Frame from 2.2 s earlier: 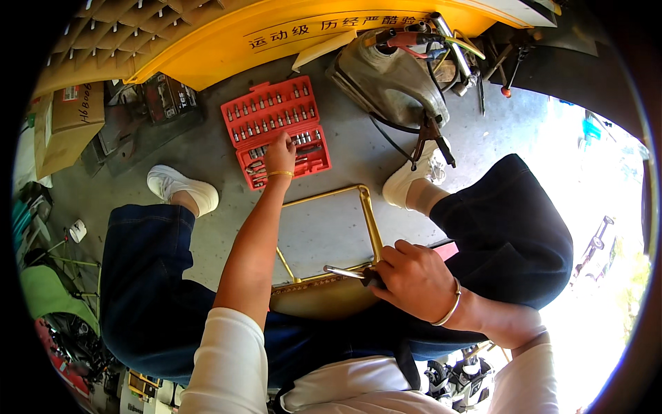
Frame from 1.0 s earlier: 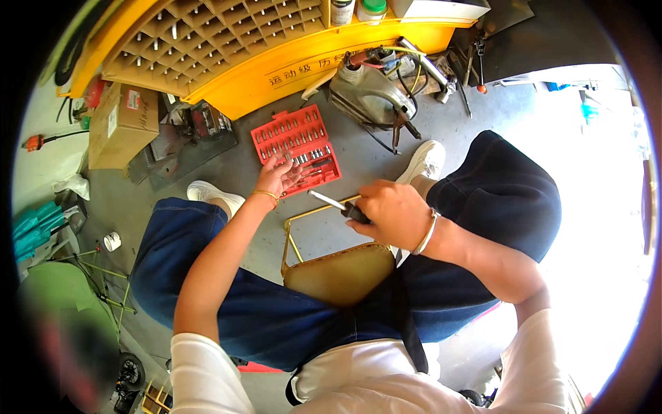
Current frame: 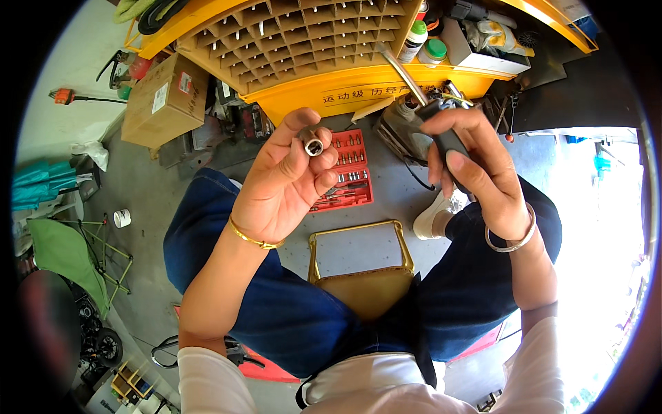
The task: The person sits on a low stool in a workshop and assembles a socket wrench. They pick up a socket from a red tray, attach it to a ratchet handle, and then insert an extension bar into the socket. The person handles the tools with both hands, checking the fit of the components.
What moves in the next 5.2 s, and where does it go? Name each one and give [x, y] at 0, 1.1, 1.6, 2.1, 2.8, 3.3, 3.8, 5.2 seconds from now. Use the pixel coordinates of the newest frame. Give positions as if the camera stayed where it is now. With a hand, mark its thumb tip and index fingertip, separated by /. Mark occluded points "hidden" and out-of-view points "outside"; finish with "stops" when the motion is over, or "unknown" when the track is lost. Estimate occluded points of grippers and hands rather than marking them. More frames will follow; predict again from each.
black-handled socket driver: [433, 114] [449, 142] [441, 142] [437, 142] [476, 148] [448, 232] [425, 229] [382, 213]
small chrome socket: [311, 143] [343, 138] [348, 143] [355, 152] [333, 150] [339, 165] [347, 161] [303, 135]
left hand: [287, 148]/[309, 120] [324, 131]/[358, 129] [317, 131]/[362, 144] [326, 138]/[368, 138] [345, 163]/[330, 134] [337, 164]/[333, 143] [339, 159]/[348, 139] [283, 138]/[297, 114]
right hand: [449, 163]/[435, 112] [459, 112]/[443, 127] [456, 114]/[440, 130] [452, 113]/[435, 130] [564, 145]/[486, 114] [464, 337]/[464, 242] [430, 315]/[439, 238] [393, 229]/[375, 232]

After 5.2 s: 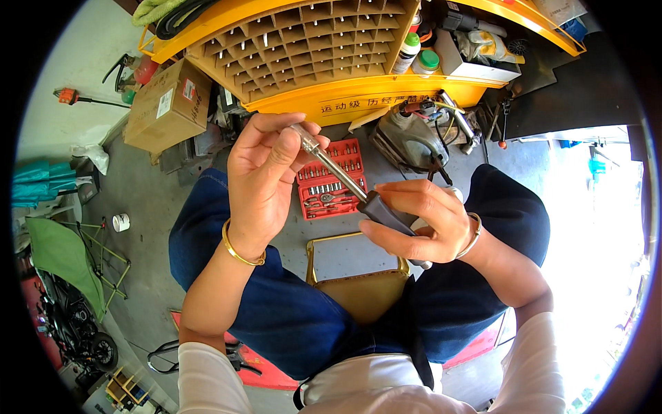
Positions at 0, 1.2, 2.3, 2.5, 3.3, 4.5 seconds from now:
black-handled socket driver: [374, 207] [363, 224] [364, 208] [378, 228] [429, 179] hidden
small chrome socket: [303, 138] [345, 215] [371, 249] [367, 237] [412, 238] [377, 204]
left hand: [286, 139]/[298, 119] [345, 234]/[314, 153] [357, 246]/[382, 231] [356, 239]/[373, 216] [420, 241]/[442, 219] [398, 205]/[398, 193]
right hand: [386, 225]/[368, 225] [376, 239]/[350, 241] [365, 233]/[352, 210] [369, 244]/[348, 229] [422, 173]/[417, 140] [370, 201]/[368, 182]

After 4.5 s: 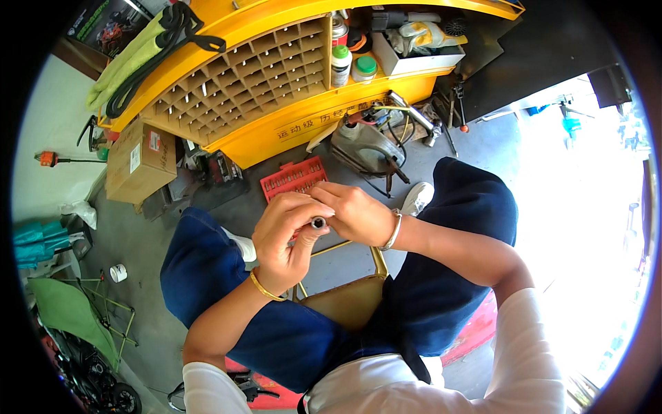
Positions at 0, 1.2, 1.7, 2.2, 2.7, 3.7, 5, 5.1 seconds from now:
black-handled socket driver: hidden [339, 204] [335, 204] [340, 196] [333, 217] [270, 218] [207, 137] [206, 138]
small chrome socket: [318, 223] [351, 160] [349, 158] [346, 176] [326, 203] [235, 217] hidden hidden
left hand: [329, 222]/[325, 211] [429, 405]/[535, 336] outside/[487, 408] [333, 225]/[310, 180] [325, 218]/[320, 200] [234, 208]/[243, 206] [228, 151]/[218, 144] [228, 152]/[219, 145]
right hand: [318, 220]/[311, 203] [329, 226]/[327, 219] [326, 227]/[323, 217] [336, 216]/[334, 199] [339, 226]/[331, 208] [280, 230]/[277, 211] [199, 149]/[199, 142] [198, 149]/[199, 141]

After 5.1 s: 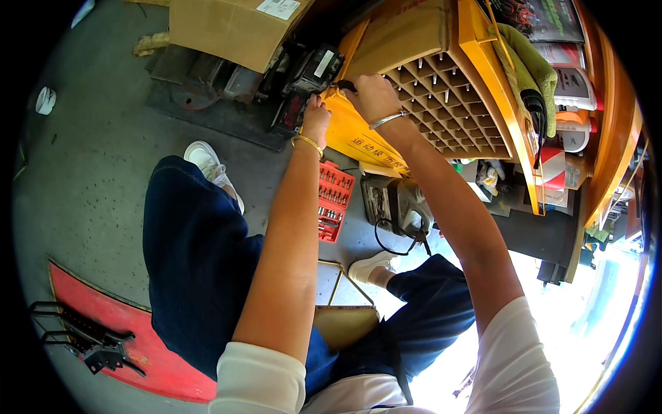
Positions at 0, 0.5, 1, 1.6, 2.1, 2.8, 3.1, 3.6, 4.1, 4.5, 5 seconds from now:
black-handled socket driver: [340, 85] [343, 84] [337, 84] [341, 80] [341, 81] [339, 86] [359, 111] [455, 207] [481, 258] [466, 273] [457, 278]
small chrome socket: hidden hidden hidden hidden hidden hidden [320, 98] [433, 176] [472, 248] [459, 282] [450, 297]
left hand: [329, 113]/[315, 93] [326, 113]/[313, 93] [325, 110]/[312, 94] [323, 110]/[312, 97] [323, 110]/[311, 98] [314, 110]/[305, 97] [307, 97]/[308, 91] [425, 173]/[427, 176] [485, 265]/[490, 249] [478, 290]/[494, 277] [471, 300]/[483, 289]
right hand: [348, 93]/[351, 87] [349, 91]/[347, 81] [351, 88]/[341, 82] [343, 82]/[355, 84] [342, 82]/[351, 78] [348, 91]/[349, 83] [367, 121]/[375, 110] [469, 220]/[459, 211] [475, 256]/[467, 248] [452, 258]/[445, 260] [441, 266]/[430, 264]

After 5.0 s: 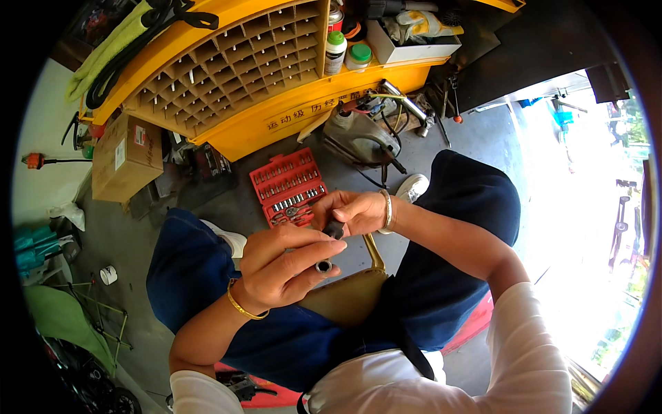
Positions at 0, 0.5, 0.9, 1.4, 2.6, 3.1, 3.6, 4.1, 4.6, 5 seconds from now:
black-handled socket driver: [334, 230] [333, 224] [336, 200] [343, 190] [329, 196] [325, 188] [326, 179] [335, 133] [338, 131] [357, 142]
small chrome socket: [325, 265] [325, 266] [218, 213] [297, 217] [305, 227] [296, 220] [288, 213] [274, 187] [272, 183] [279, 190]
left hand: [340, 267]/[336, 246] [330, 255]/[334, 253] [234, 212]/[229, 205] [303, 213]/[293, 202] [313, 228]/[306, 209] [305, 219]/[297, 203] [300, 214]/[291, 198] [280, 195]/[278, 175] [268, 184]/[277, 172] [287, 189]/[286, 190]
right hand: [333, 215]/[315, 222] [344, 208]/[320, 214] [345, 186]/[330, 195] [357, 195]/[336, 174] [341, 193]/[327, 186] [336, 185]/[322, 176] [336, 178]/[323, 170] [351, 132]/[329, 143] [350, 132]/[328, 146] [365, 146]/[348, 153]

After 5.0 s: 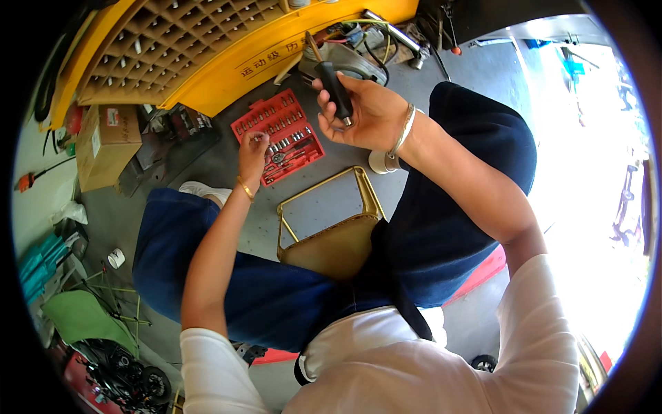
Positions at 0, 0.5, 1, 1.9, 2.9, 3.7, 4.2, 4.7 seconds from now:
black-handled socket driver: [326, 72] [349, 119] [328, 154] [324, 152] stops
small chrome socket: [258, 138] [278, 154] hidden hidden hidden hidden hidden hidden
left hand: [266, 135]/[265, 137] [285, 154]/[281, 148] [293, 148]/[287, 143] [290, 143]/[286, 140] [290, 147]/[287, 144] [289, 142]/[283, 140] [291, 143]/[284, 141] [295, 147]/[288, 132]
right hand: [337, 76]/[316, 87] [360, 121]/[342, 132] [340, 152]/[324, 166] stops

